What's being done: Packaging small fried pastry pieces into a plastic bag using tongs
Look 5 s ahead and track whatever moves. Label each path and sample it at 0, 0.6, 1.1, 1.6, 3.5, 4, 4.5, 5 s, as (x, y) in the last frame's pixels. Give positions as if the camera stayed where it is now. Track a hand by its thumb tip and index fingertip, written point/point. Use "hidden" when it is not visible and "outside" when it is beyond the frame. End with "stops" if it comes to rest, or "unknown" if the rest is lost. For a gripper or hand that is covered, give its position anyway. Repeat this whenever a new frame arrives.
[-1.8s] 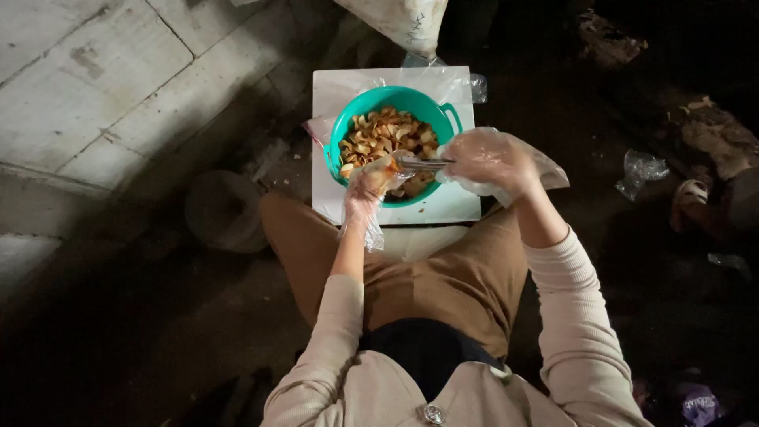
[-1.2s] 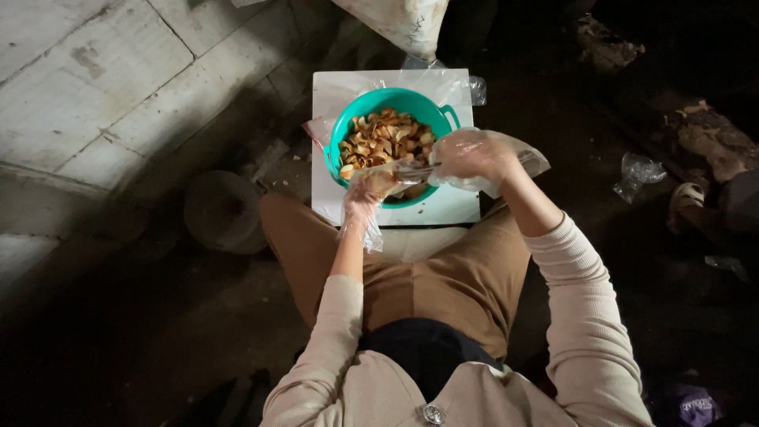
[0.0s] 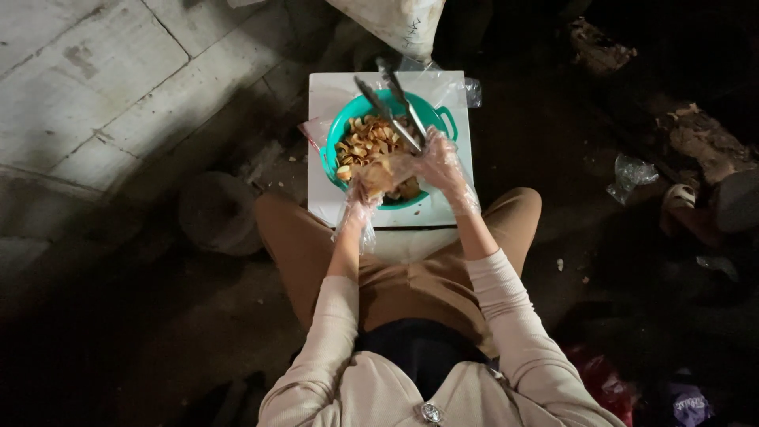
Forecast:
metal tongs: (395, 107) (427, 86) (424, 152) (412, 150) (444, 172) (439, 175) (448, 139) (418, 153)
small clear plastic bag of pastry pieces: (382, 174) (381, 154) (357, 163) (361, 158) (375, 162) (378, 173) (361, 164) (363, 161)
left hand: (357, 169)/(372, 176) (358, 168)/(371, 168) (347, 173)/(355, 183) (344, 170)/(362, 171) (354, 175)/(368, 154) (356, 184)/(361, 164) (347, 178)/(356, 171) (352, 181)/(360, 174)
right hand: (403, 159)/(424, 140) (413, 124)/(425, 128) (418, 170)/(432, 155) (409, 166)/(418, 151) (481, 200)/(460, 172) (471, 191)/(476, 205) (461, 164)/(464, 169) (422, 168)/(430, 163)

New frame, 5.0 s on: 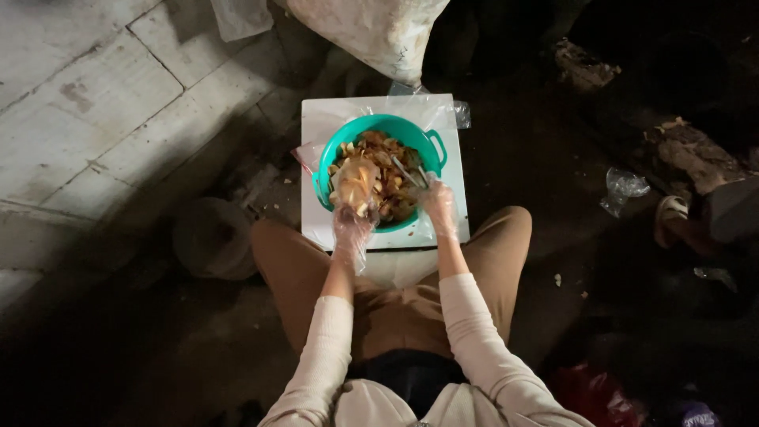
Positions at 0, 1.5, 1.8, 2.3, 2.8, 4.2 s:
metal tongs: (410, 173) (409, 170) (402, 168) (405, 168) (420, 149) (389, 171)
right hand: (415, 187)/(423, 182) (418, 183)/(417, 178) (409, 182)/(413, 179) (406, 185)/(409, 181) (442, 180)/(439, 172) (414, 169)/(410, 169)

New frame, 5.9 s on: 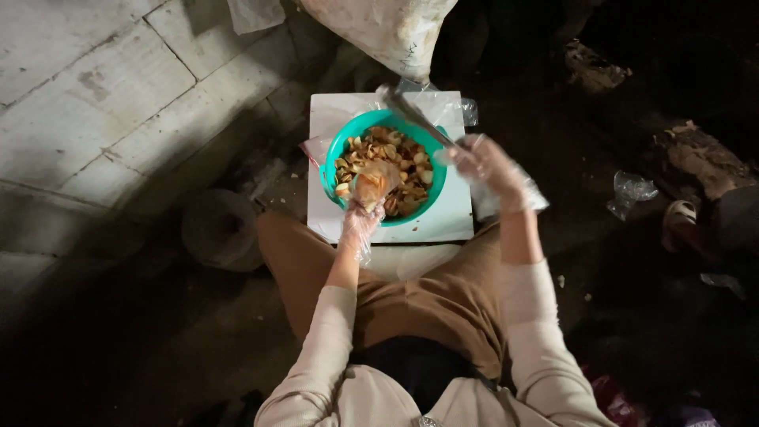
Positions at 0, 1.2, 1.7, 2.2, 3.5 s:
metal tongs: (421, 122) (426, 170) (410, 203) (407, 197) (430, 182)
right hand: (447, 152)/(449, 153) (431, 209)/(436, 200) (418, 216)/(421, 198) (419, 217)/(421, 198) (441, 207)/(440, 188)

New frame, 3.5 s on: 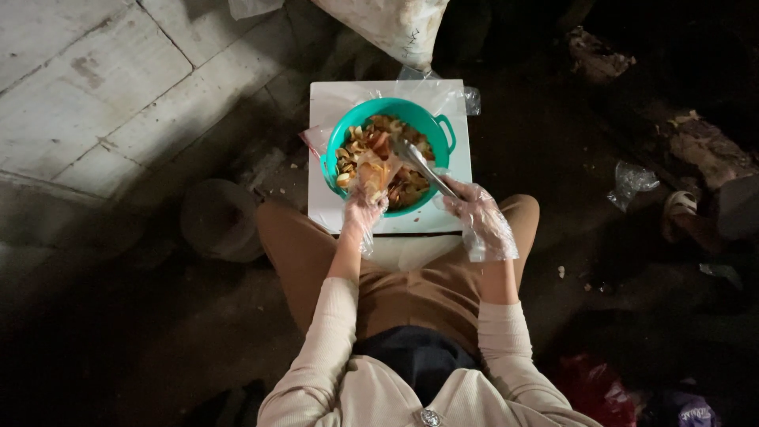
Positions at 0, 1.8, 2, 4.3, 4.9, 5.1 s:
right hand: (439, 198)/(439, 179) (442, 192)/(454, 171) (452, 204)/(444, 193) (482, 179)/(459, 170) (488, 170)/(464, 171) (481, 150)/(458, 155)

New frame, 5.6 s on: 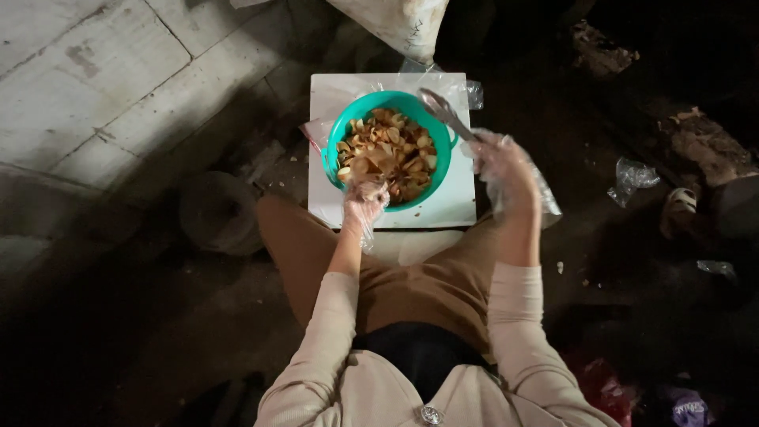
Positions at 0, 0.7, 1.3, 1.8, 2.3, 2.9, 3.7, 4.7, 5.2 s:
metal tongs: (448, 119) (425, 173) (437, 169) (428, 154) (413, 162) (430, 164) (421, 158) (425, 173) (424, 172)
right hand: (498, 148)/(479, 142) (431, 191)/(437, 195) (450, 188)/(447, 184) (448, 178)/(446, 174) (429, 187)/(421, 185) (473, 187)/(463, 172) (458, 177)/(449, 160) (431, 191)/(440, 182) (433, 182)/(435, 183)

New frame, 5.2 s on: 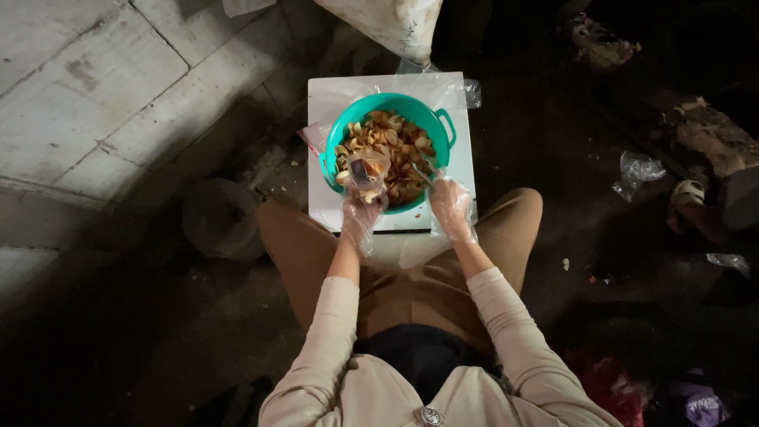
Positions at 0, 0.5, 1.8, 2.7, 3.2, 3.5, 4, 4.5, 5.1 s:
metal tongs: (425, 173) (426, 168) (423, 174) (452, 144) (434, 154) (436, 157) (431, 157) (430, 156) (425, 150)
right hand: (434, 183)/(437, 185) (433, 182)/(435, 189) (449, 196)/(445, 178) (458, 173)/(463, 159) (446, 169)/(451, 167) (446, 172)/(449, 165) (444, 171)/(449, 167) (445, 170)/(448, 169) (461, 174)/(441, 176)

